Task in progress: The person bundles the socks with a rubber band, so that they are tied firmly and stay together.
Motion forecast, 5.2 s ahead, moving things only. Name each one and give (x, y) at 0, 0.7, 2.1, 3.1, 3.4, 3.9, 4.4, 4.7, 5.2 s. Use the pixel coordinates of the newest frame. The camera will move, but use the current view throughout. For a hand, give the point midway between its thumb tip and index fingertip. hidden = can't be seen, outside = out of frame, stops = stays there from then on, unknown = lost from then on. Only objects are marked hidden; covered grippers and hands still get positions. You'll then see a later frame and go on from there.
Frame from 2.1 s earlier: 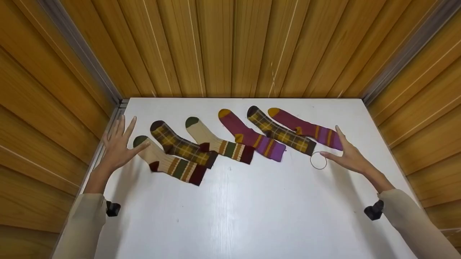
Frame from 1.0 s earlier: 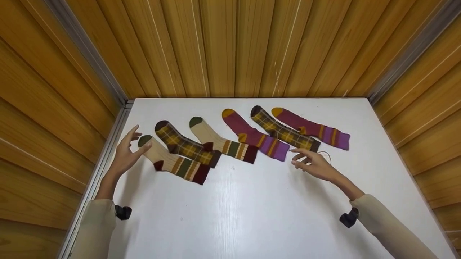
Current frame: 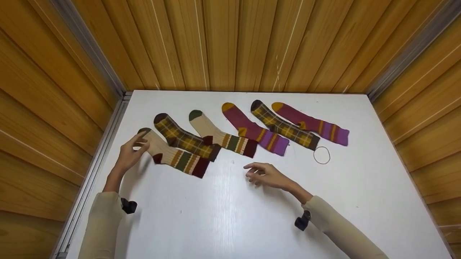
beige striped sock with green toe: (171, 156) (171, 156) (177, 163) (194, 164) (204, 169) (228, 175) (239, 176) stops
left hand: (151, 140) (149, 141) (151, 146) (158, 151) (169, 158) (191, 166) (201, 169) stops
right hand: (250, 174) (215, 169) (216, 168) (238, 161) (250, 162) (275, 166) (288, 167) (286, 167) (284, 172)

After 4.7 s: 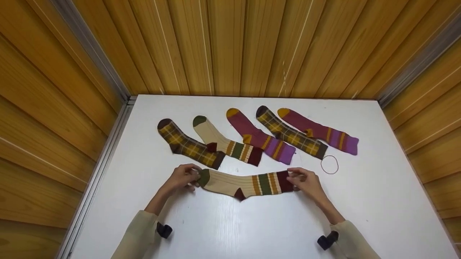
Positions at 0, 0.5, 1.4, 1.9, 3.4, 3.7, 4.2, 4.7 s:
beige striped sock with green toe: (225, 145) (225, 145) (225, 145) (225, 145) (225, 145) (226, 145) (227, 145) (236, 157)
left hand: (204, 176) (206, 178) (202, 170) (199, 136) (203, 126) (202, 125) (200, 123) (205, 136)
right hand: (292, 177) (290, 181) (289, 178) (271, 165) (260, 161) (260, 159) (265, 151) (282, 155)

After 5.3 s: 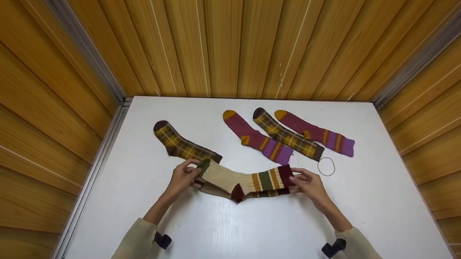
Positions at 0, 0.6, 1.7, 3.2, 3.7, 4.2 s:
left hand: (205, 169) (204, 179) (205, 180) (157, 129) (161, 132) (162, 131)
right hand: (293, 176) (290, 181) (289, 185) (226, 158) (219, 163) (219, 162)

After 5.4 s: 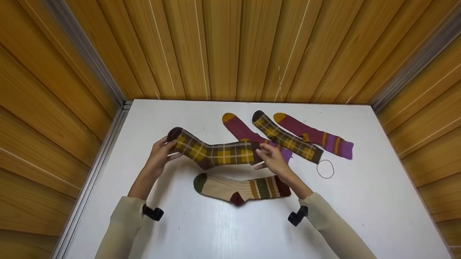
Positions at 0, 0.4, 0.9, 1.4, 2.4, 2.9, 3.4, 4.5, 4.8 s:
brown and yellow plaid sock: (213, 154) (226, 167) (240, 184) (242, 189) stops
left hand: (181, 141) (196, 152) (206, 170) (205, 185) (207, 184) (207, 186) (220, 157) (263, 119) (263, 118)
right hand: (259, 152) (272, 163) (290, 177) (290, 185) (290, 187) (290, 188) (308, 176) (323, 158) (321, 159)

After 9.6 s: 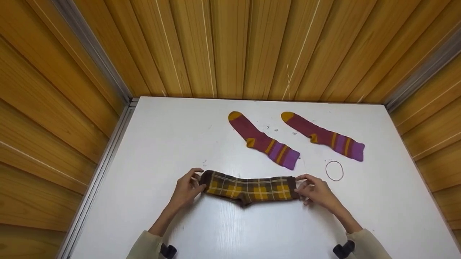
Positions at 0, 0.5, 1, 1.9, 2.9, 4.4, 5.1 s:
left hand: (208, 181) (215, 182) (214, 184) (207, 183) (210, 184) (230, 121) (237, 120)
right hand: (298, 188) (295, 190) (295, 191) (295, 191) (297, 189) (298, 164) (298, 158)

